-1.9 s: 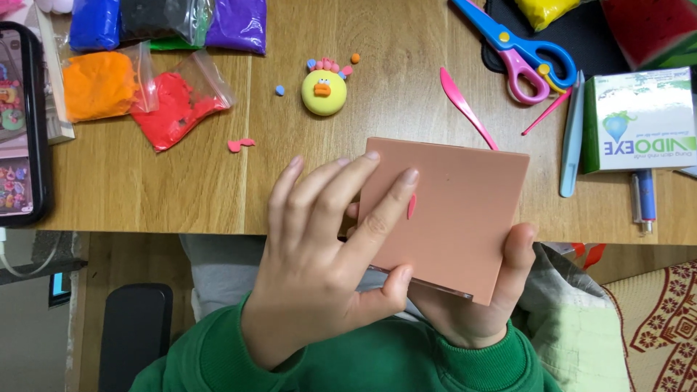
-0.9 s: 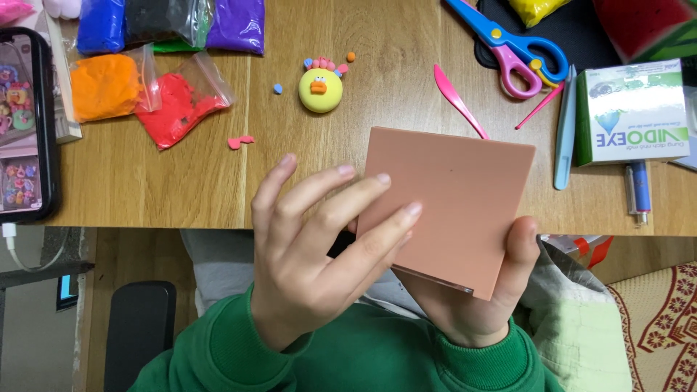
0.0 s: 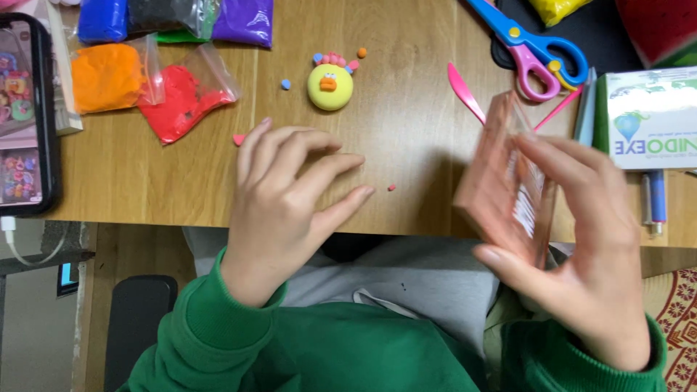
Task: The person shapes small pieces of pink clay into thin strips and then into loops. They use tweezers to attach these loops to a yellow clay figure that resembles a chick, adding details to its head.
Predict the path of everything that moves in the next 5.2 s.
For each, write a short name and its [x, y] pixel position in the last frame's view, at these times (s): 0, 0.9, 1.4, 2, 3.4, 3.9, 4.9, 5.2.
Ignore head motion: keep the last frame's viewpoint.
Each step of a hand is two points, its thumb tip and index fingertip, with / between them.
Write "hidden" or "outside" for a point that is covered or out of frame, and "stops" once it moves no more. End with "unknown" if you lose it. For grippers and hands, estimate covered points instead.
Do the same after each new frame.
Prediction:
pink eyeshadow palette: [507, 183] [388, 194] [396, 173] [400, 218] [404, 185] [523, 137] [400, 207] [400, 233]
left hand: [369, 186]/[354, 162] [299, 152]/[298, 154] [300, 150]/[301, 140] [308, 156]/[301, 145] [309, 159]/[304, 146] stops
right hand: [480, 250]/[525, 140] [372, 256]/[357, 174] [378, 242]/[366, 150] [392, 279]/[367, 199] [396, 259]/[382, 166] [543, 227]/[536, 99] [389, 269]/[364, 185] [398, 294]/[366, 215]

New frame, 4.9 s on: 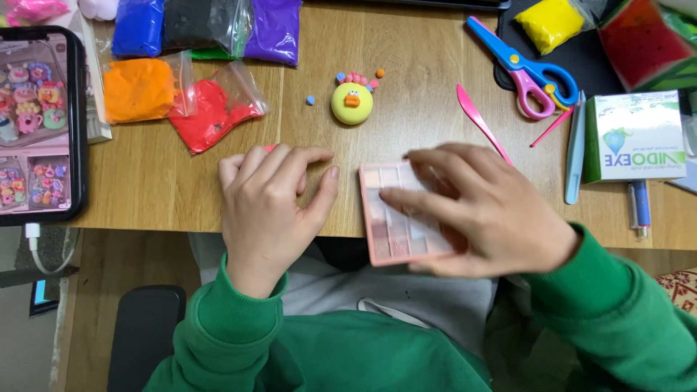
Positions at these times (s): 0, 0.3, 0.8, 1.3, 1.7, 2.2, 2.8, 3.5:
pink eyeshadow palette: [419, 210] [421, 234] [419, 230] [505, 142] [423, 227] [423, 225] [451, 158] [426, 223]
right hand: [409, 269]/[386, 190] [420, 292]/[389, 218] [416, 287]/[388, 213] [534, 206]/[502, 104] [416, 283]/[389, 214] [418, 284]/[390, 210] [447, 236]/[435, 130] [426, 280]/[397, 207]

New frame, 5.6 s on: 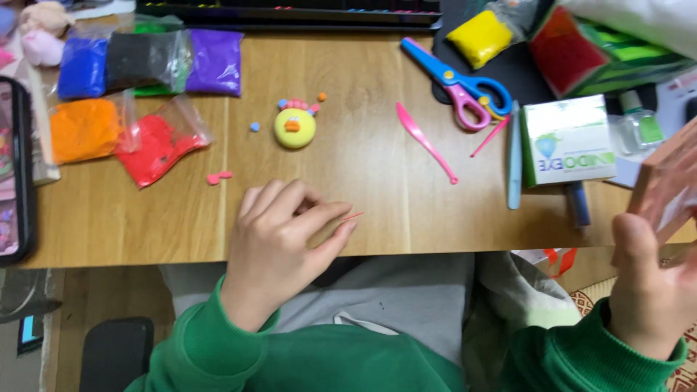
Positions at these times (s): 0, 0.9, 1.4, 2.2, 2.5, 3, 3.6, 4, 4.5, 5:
pink eyeshadow palette: [667, 185] outside outside [475, 81] stops
small pink clay strip: [353, 217] [358, 210] [353, 209] [353, 207] [337, 208] [340, 206] [342, 204] [338, 205] [345, 208] [350, 208]
left hand: [352, 216]/[345, 214] [354, 210]/[351, 211] [351, 209]/[343, 209] [350, 201]/[342, 207] [320, 210]/[318, 212] [326, 211]/[327, 204] [328, 209]/[331, 199] [328, 207]/[329, 203] [340, 212]/[335, 195] [343, 213]/[341, 211]
right hand: [618, 211]/outside [691, 230]/outside [649, 233]/outside [427, 103]/[484, 54] [359, 217]/[355, 200] [355, 206]/[354, 198] [358, 201]/[357, 190] [350, 204]/[353, 196] [359, 202]/[362, 195] [404, 205]/[400, 196]

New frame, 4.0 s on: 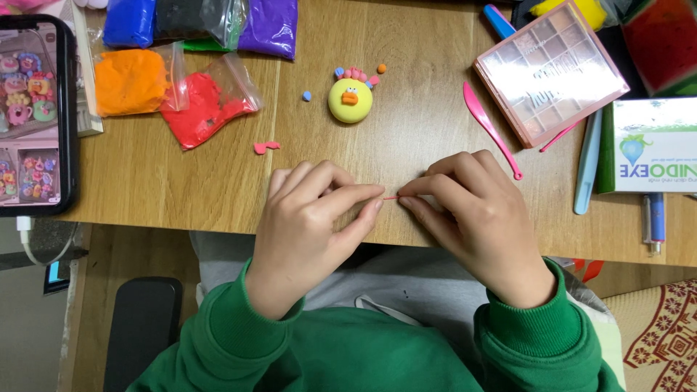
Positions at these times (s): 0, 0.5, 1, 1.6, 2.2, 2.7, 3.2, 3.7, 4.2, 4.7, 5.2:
small pink clay strip: [390, 197] [399, 202] [410, 204] [407, 210] [393, 198] [404, 225] [430, 279] [430, 268] hidden hidden hidden
left hand: [379, 199]/[382, 194] [393, 206]/[390, 187] [402, 210]/[400, 207] [406, 215]/[404, 203] [389, 205]/[383, 188] [400, 234]/[402, 225] [418, 288]/[424, 282] [419, 278]/[429, 271] [367, 200]/[401, 193] [366, 210]/[401, 202] [367, 212]/[403, 205]
right hand: [402, 198]/[406, 188] [414, 197]/[420, 190] [471, 208]/[467, 197] [421, 228]/[432, 201] [394, 237]/[405, 200] [430, 239]/[439, 200] [431, 299]/[427, 258] [432, 279]/[425, 251] [519, 217]/[508, 204] [403, 260]/[408, 256] [395, 260]/[405, 264]

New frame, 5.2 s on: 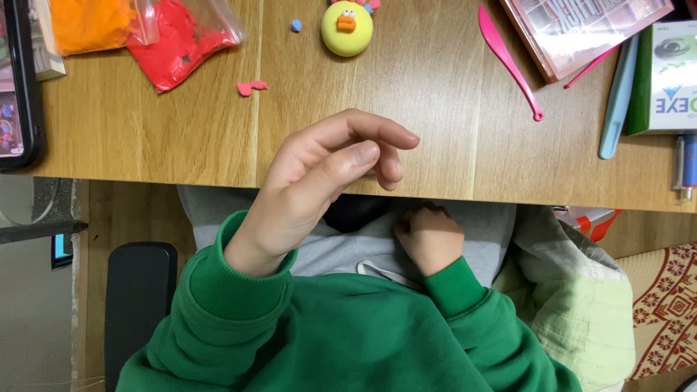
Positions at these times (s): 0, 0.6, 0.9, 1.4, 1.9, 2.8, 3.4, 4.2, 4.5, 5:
small pink clay strip: hidden hidden hidden hidden hidden [432, 208] [426, 208] [423, 204] stops
left hand: [370, 150]/[411, 145] [362, 155]/[404, 150] [353, 187]/[386, 179] [357, 187]/[389, 179] [358, 201]/[390, 185] [419, 224]/[409, 206] [418, 210]/[408, 204] [415, 206]/[407, 200] [411, 201]/[406, 201] [407, 202]/[406, 202]
right hand: [399, 223]/[409, 227] [396, 226]/[402, 225] [412, 229]/[409, 224] [387, 222]/[387, 215] [398, 235]/[396, 228] [442, 208]/[426, 197] [445, 212]/[429, 202] [431, 207]/[428, 200] [437, 202]/[424, 196] [431, 199]/[424, 193]

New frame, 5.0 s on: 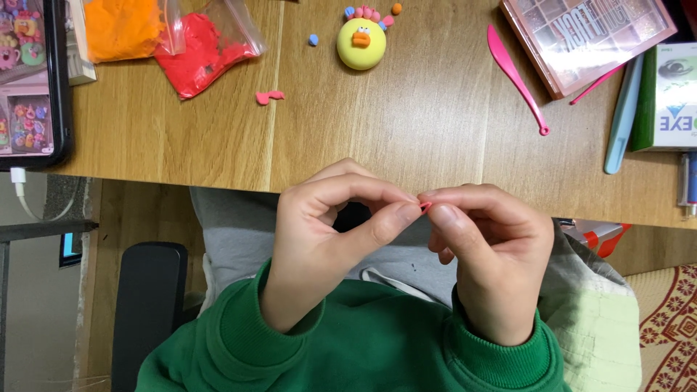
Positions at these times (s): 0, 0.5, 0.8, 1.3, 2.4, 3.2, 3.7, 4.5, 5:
small pink clay strip: [426, 206] [423, 204] [422, 201] [424, 198] [438, 233] [436, 228] [436, 227] [443, 154] [443, 140]
light blue tweezers: [623, 113] [623, 113] [623, 113] [623, 113] [623, 113] [623, 113] [623, 113] [634, 113] [599, 222]
left hand: [413, 208]/[411, 208] [409, 206]/[406, 206] [410, 205]/[407, 205] [414, 207]/[416, 197] [419, 237]/[423, 235] [418, 234]/[426, 230] [420, 236]/[427, 228] [433, 160]/[436, 158] [436, 140]/[438, 142]
right hand: [436, 206]/[429, 200] [437, 202]/[435, 191] [432, 201]/[431, 198] [441, 198]/[430, 198] [451, 241]/[445, 224] [462, 236]/[458, 221] [458, 223]/[451, 203] [608, 137]/[633, 127] [630, 253]/[591, 218]

